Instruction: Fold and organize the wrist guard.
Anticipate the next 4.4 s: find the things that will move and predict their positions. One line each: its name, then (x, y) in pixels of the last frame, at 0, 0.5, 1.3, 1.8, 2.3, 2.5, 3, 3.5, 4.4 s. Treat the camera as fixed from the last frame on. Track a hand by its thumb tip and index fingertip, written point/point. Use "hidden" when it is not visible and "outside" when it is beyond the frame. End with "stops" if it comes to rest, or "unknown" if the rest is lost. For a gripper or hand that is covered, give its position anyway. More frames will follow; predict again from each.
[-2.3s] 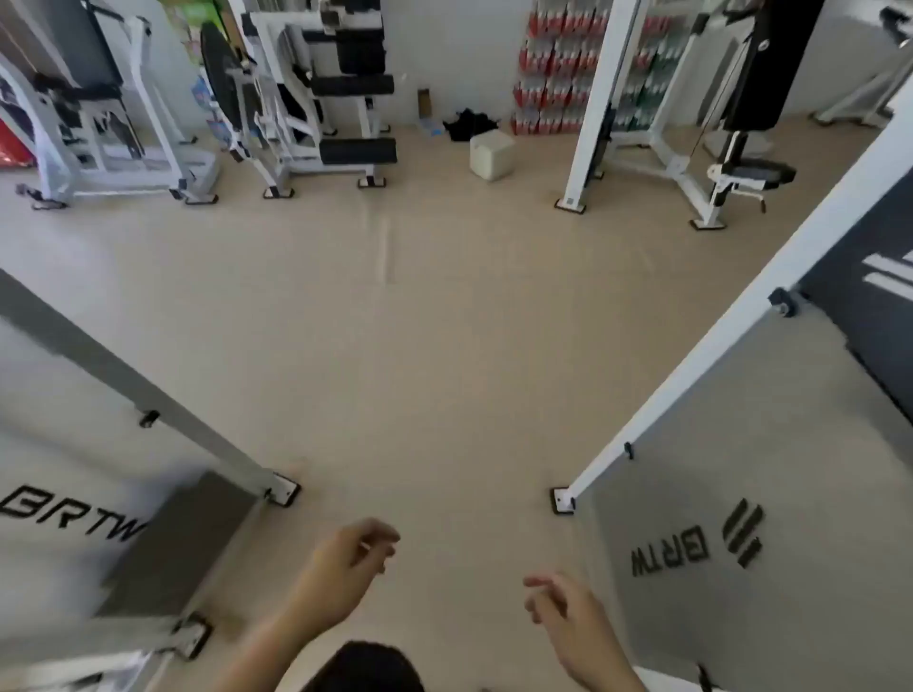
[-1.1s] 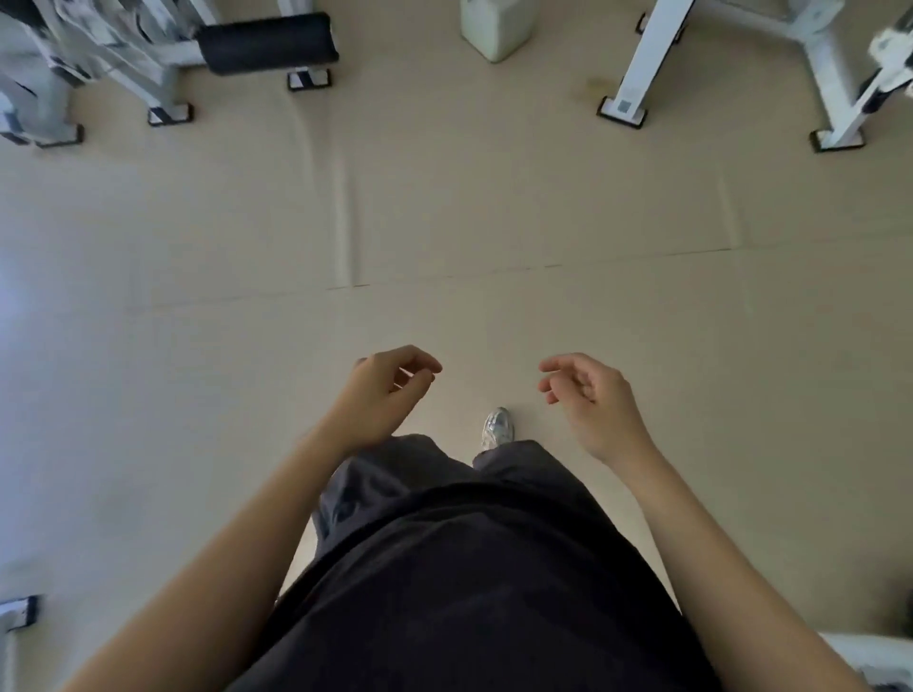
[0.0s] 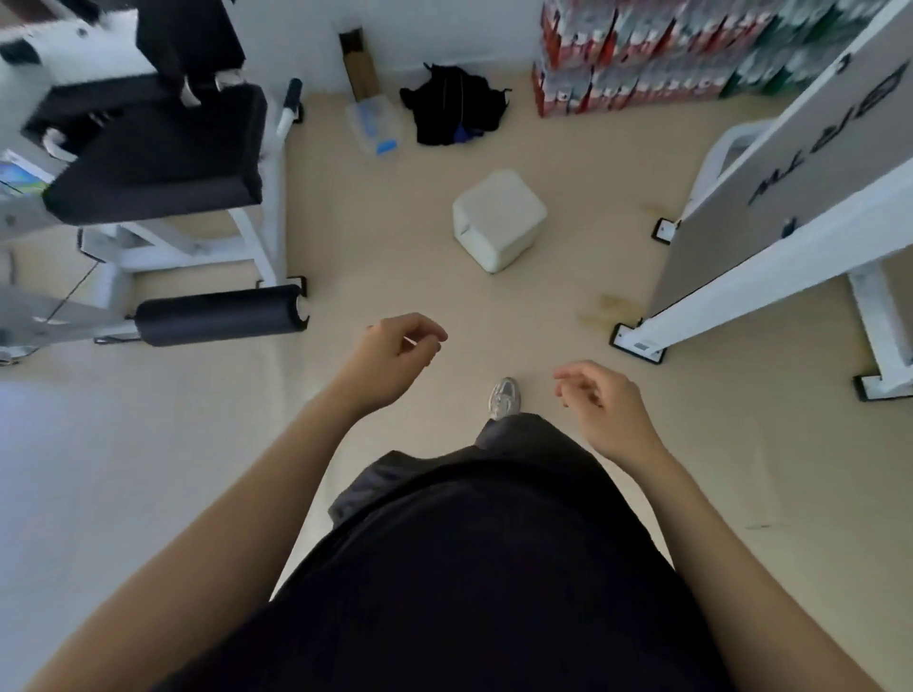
left hand: (430, 342)/(445, 345) (413, 122)/(422, 126) outside outside (456, 40)/(460, 43) (459, 55)/(462, 59) (439, 85)/(444, 90) (458, 105)/(447, 103) (458, 94)/(458, 97)
right hand: (566, 389)/(550, 381) (495, 36)/(481, 36) outside outside (475, 36)/(476, 42) (483, 47)/(483, 53) (475, 62)/(478, 67) (486, 108)/(485, 113) (472, 74)/(467, 70)

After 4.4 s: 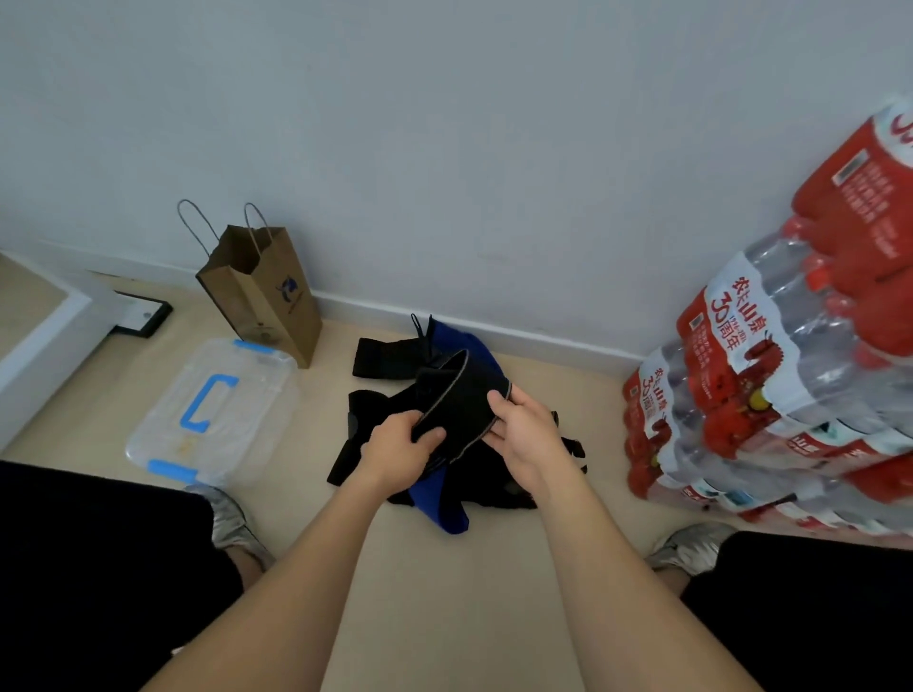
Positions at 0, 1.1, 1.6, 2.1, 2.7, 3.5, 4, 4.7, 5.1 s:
black wrist wrap with grey edges: (459, 404) (423, 401) (426, 389) (430, 425) (436, 428) (438, 429) (428, 445) (430, 462) (443, 474)
left hand: (441, 428)/(441, 432) (398, 404)/(408, 398) (385, 421)/(394, 416) (435, 460)/(433, 452) (427, 444)/(434, 432) (427, 430)/(440, 432) (424, 448)/(433, 458) (432, 518)/(442, 509) (408, 448)/(424, 455)
right hand: (490, 395)/(481, 379) (436, 442)/(434, 437) (474, 489)/(460, 472) (476, 426)/(466, 446) (454, 428)/(452, 435) (458, 426)/(450, 433) (461, 430)/(463, 437) (448, 441)/(460, 463) (443, 492)/(432, 478)

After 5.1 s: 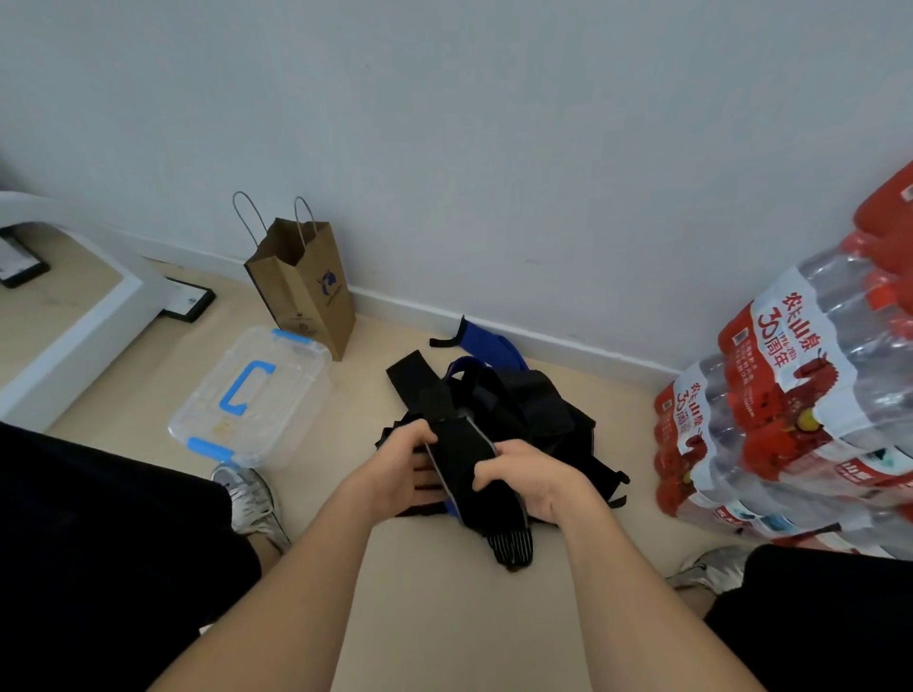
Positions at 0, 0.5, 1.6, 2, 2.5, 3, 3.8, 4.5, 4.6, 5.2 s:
black wrist wrap with grey edges: (471, 474) (477, 561) (468, 579) (467, 573) (464, 562) (462, 545) (453, 576) (476, 562) stops
pile of black and blue wrist guards: (506, 414) (506, 414) (506, 414) (506, 414) (506, 414) (506, 414) (506, 414) (506, 414) (506, 414) (477, 396)
left hand: (438, 445)/(452, 453) (437, 415)/(426, 399) (427, 539)/(409, 495) (373, 508)/(376, 498) (358, 529)/(360, 522) (372, 499)/(374, 523) (348, 546)/(355, 531) (403, 479)/(365, 468) (393, 478)/(356, 460) (421, 403)/(410, 401)
right hand: (471, 491)/(460, 476) (503, 585)/(484, 577) (500, 590)/(487, 583) (533, 606)/(562, 603) (561, 575)/(559, 565) (564, 556)/(554, 542) (560, 589)/(559, 547) (519, 503)/(536, 455) (470, 497)/(480, 441) (530, 409)/(564, 386)

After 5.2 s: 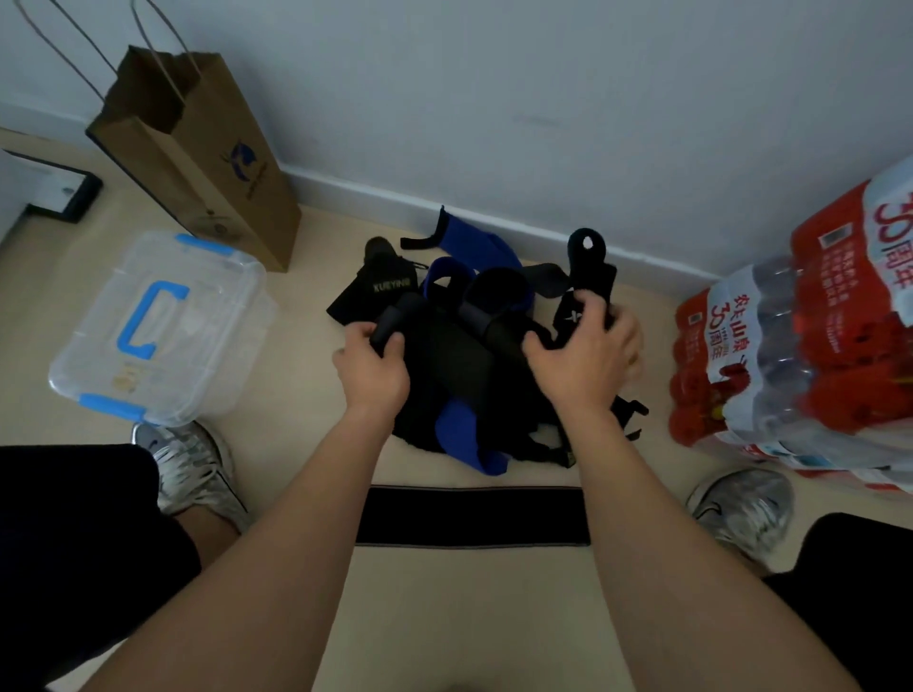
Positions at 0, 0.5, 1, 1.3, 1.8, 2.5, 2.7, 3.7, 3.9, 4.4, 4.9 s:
black wrist wrap with grey edges: hidden hidden hidden (540, 346) (539, 350) (572, 260) (578, 260) (637, 340) (586, 349) (463, 426) (459, 393)
pile of black and blue wrist guards: (464, 364) (464, 358) (456, 357) (459, 346) (454, 353) (448, 344) (452, 349) (452, 355) (460, 359) (452, 352) (452, 352)
black strap with white logo: (585, 285) (567, 323) (497, 262) (440, 316) (440, 316) hidden hidden hidden hidden hidden hidden
left hand: (391, 333)/(376, 330) (439, 382)/(375, 365) (412, 314)/(437, 340) (438, 353)/(412, 350) (387, 368)/(358, 365) (461, 362)/(439, 320) (451, 346)/(463, 299) (367, 339)/(364, 295) (438, 308)/(410, 275) (442, 381)/(474, 369) (450, 386)/(451, 388)
right hand: (532, 336)/(577, 306) (570, 350)/(586, 339) (472, 308)/(526, 263) (436, 442)/(418, 412) (538, 358)/(537, 374) (611, 224)/(606, 210) (601, 228)/(598, 211) (671, 328)/(679, 309) (606, 286)/(595, 278) (506, 376)/(469, 398) (563, 361)/(570, 335)

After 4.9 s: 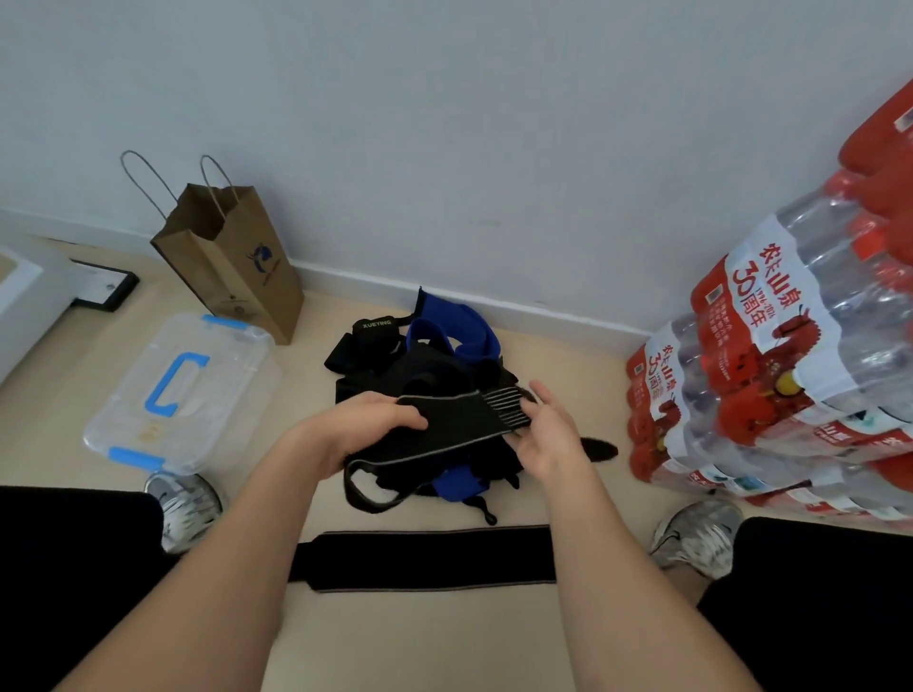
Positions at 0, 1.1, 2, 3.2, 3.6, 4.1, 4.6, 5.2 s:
black wrist wrap with grey edges: (428, 559) (428, 559) (443, 558) (374, 549) (365, 545) (358, 551) (396, 566) (425, 189)
black wrist wrap with grey edges: (435, 431) (500, 633) (575, 680) (574, 616) (565, 650) (562, 656) (517, 636) (522, 278)
left hand: (425, 420)/(427, 424) (400, 559)/(389, 572) (454, 571)/(452, 530) (419, 594)/(450, 537) (416, 593)/(431, 562) (422, 588)/(433, 586) (407, 519)/(410, 528) outside/(408, 165)
right hand: (522, 403)/(528, 382) (575, 569)/(583, 565) (548, 590)/(553, 564) (526, 551)/(553, 548) (513, 618)/(548, 593) (509, 605)/(504, 572) (439, 575)/(439, 601) outside/(451, 66)

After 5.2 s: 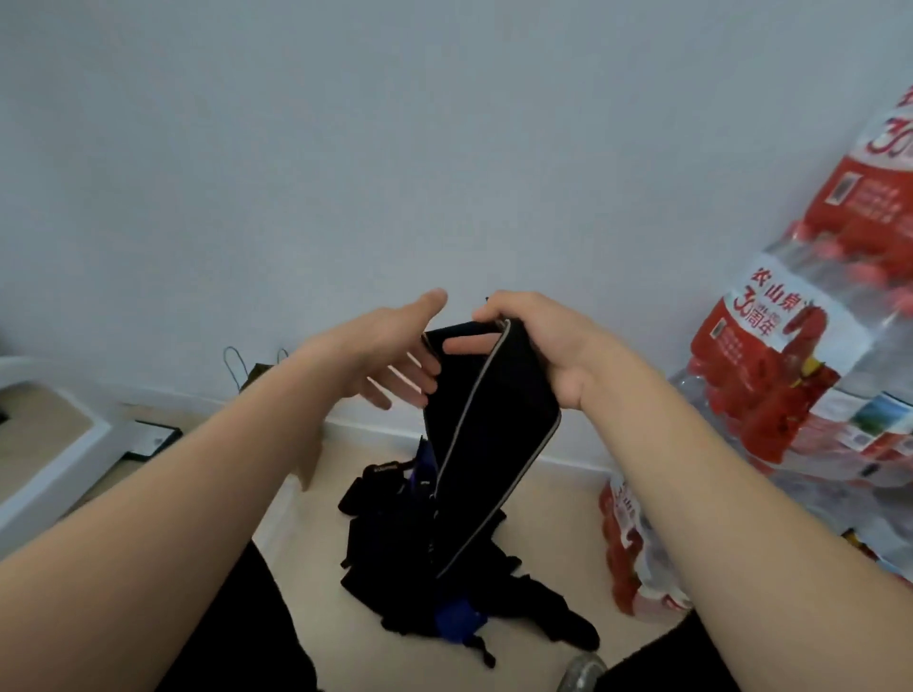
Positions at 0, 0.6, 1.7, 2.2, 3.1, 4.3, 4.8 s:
black wrist wrap with grey edges: (445, 392) (462, 321) (479, 331) (477, 367) (473, 364) (527, 515) (510, 554)
black wrist wrap with grey edges: (495, 435) (518, 357) (503, 331) (524, 378) (586, 414) (596, 308) (568, 400)
left hand: (442, 297)/(432, 373) (470, 267)/(483, 276) (490, 241)/(508, 242) (490, 258)/(500, 264) (509, 293)/(481, 263) (530, 439)/(545, 442) (510, 504)/(524, 510)
right hand: (473, 321)/(459, 349) (521, 258)/(528, 264) (500, 241)/(514, 276) (495, 271)/(507, 305) (536, 276)/(533, 314) (645, 289)/(635, 255) (561, 348)/(567, 354)

